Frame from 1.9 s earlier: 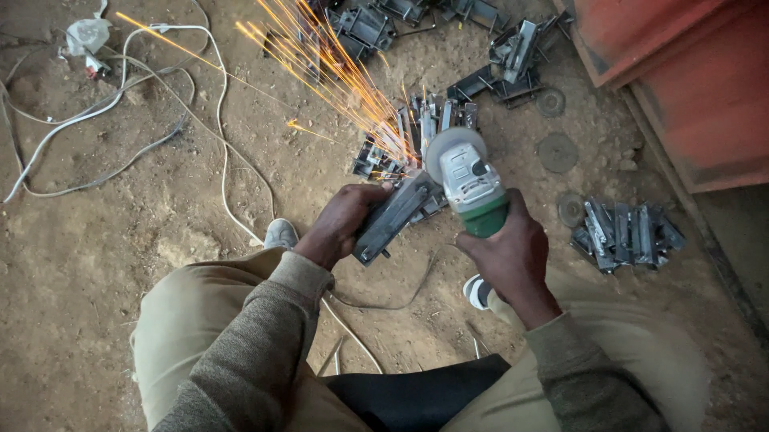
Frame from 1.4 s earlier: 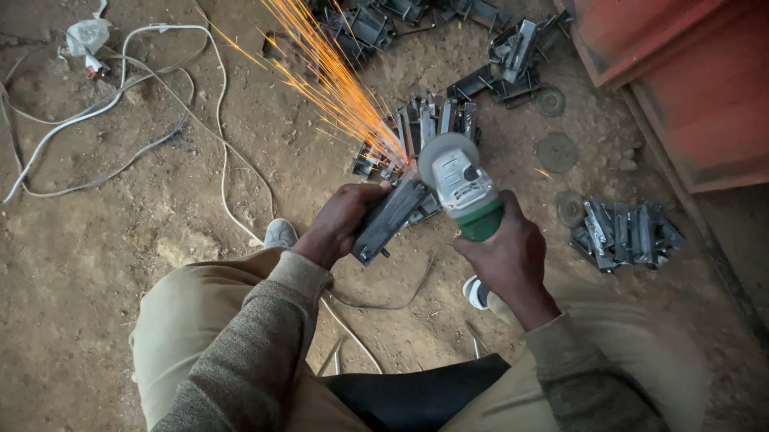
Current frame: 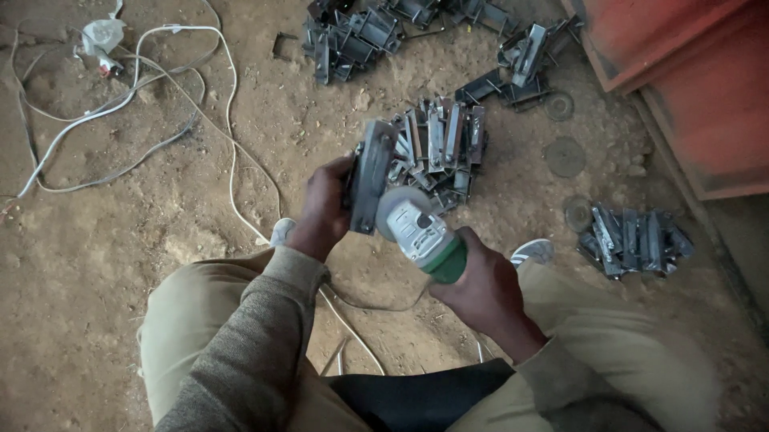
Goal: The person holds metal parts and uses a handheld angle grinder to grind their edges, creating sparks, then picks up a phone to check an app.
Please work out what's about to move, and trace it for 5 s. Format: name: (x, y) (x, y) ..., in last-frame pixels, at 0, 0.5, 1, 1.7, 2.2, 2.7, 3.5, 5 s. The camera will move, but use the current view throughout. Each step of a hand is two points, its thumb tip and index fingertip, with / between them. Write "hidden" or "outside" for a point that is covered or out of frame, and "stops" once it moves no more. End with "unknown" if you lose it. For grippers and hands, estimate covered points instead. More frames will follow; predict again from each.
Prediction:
green and silver angle grinder: (437, 250) (436, 254) (441, 261) (429, 272) (428, 271) (423, 277) (425, 276) (445, 261)
steel bracket with two bolts: (370, 176) (364, 167) (339, 153) (326, 156) (327, 157) (315, 156) (332, 163) (344, 163)
left hand: (363, 149)/(364, 163) (334, 155)/(343, 164) (314, 139)/(335, 141) (328, 130)/(331, 142) (324, 136)/(329, 153) (318, 129)/(314, 146) (316, 148)/(346, 133) (341, 147)/(356, 132)
right hand: (430, 286)/(447, 245) (430, 291)/(444, 254) (432, 299)/(444, 258) (414, 313)/(420, 283) (412, 313)/(416, 292) (409, 321)/(413, 296) (408, 318)/(409, 289) (423, 297)/(427, 267)

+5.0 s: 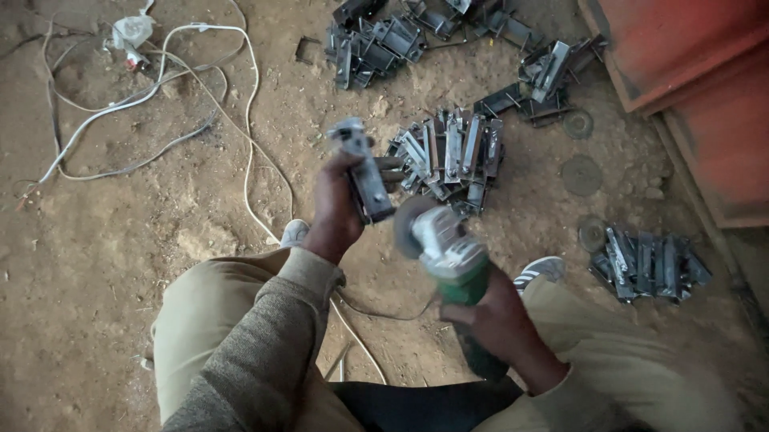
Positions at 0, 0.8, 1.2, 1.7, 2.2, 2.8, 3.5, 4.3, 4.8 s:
green and silver angle grinder: (460, 276) (500, 249) (503, 247) (496, 252) (510, 243) (536, 235) (625, 227) (664, 251) (685, 265)
steel bracket with two bolts: (363, 172) (396, 235) (396, 238) (400, 226) (399, 213) (383, 189) (463, 213) (589, 238) (589, 239)
left hand: (362, 155)/(376, 141) (402, 229)/(420, 232) (397, 229)/(410, 228) (406, 237)/(412, 240) (412, 227)/(407, 216) (398, 205)/(387, 188) (482, 233)/(474, 234) (544, 239)/(529, 242) (499, 172)/(498, 154)
right hand: (437, 311)/(441, 281) (473, 282)/(487, 250) (473, 279)/(486, 250) (465, 287)/(485, 251) (474, 267)/(495, 241) (501, 245)/(521, 225) (598, 242)/(598, 230) unknown

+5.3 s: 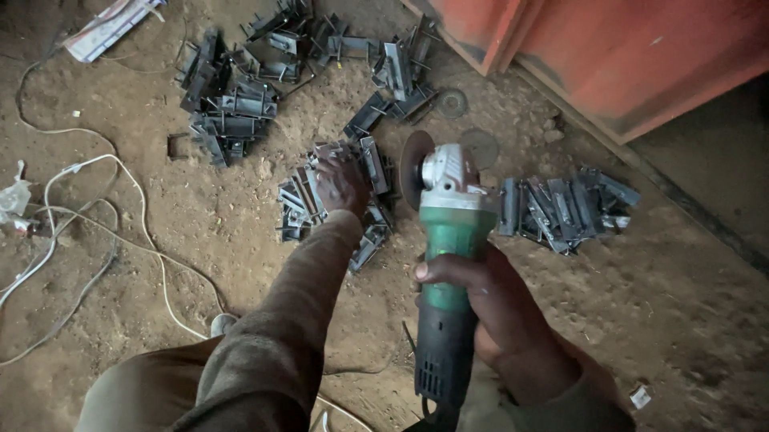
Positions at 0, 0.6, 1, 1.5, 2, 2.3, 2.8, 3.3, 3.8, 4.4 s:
green and silver angle grinder: (453, 246) (449, 247) (426, 233) (376, 257) (363, 267) (352, 285) (351, 299) (370, 281) (364, 253) (325, 262)
steel bracket with two bolts: (335, 168) (332, 186) (332, 268) (302, 275) (285, 280) (269, 279) (281, 264) (283, 282) (327, 292) hidden
left hand: (352, 167)/(329, 159) (323, 184)/(324, 176) (359, 271)/(343, 250) (307, 261)/(311, 247) (260, 237)/(286, 254) (245, 235)/(269, 258) (215, 226)/(267, 241) (254, 234)/(279, 236) (351, 301)/(364, 273) (349, 298)/(327, 261)
right hand: (420, 271)/(427, 254) (410, 243)/(426, 226) (382, 245)/(408, 218) (352, 295)/(383, 243) (345, 309)/(373, 263) (338, 327)/(362, 281) (337, 342)/(359, 294) (345, 306)/(366, 274) (317, 254)/(356, 233) (268, 268)/(315, 243)

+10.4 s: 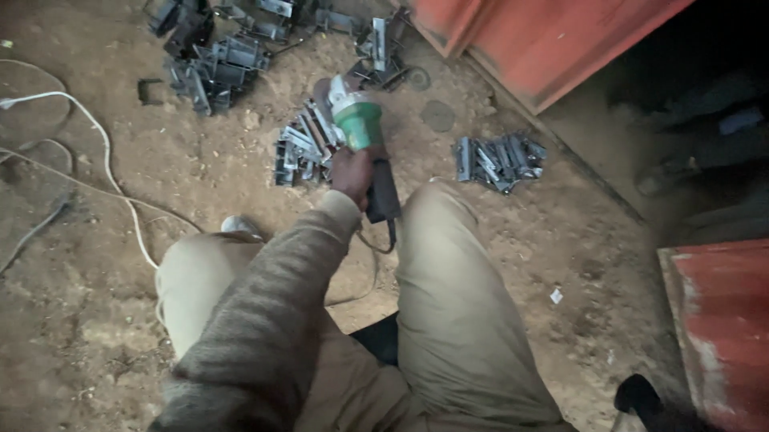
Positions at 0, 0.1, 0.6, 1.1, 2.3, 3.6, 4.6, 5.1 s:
black smartphone: hidden (672, 383) (586, 294) (567, 278) (554, 273) (546, 269) (541, 267) (539, 268)
left hand: (387, 147)/(374, 145) (386, 146)/(370, 143) (373, 154)/(365, 151) (377, 157)/(365, 151) stops

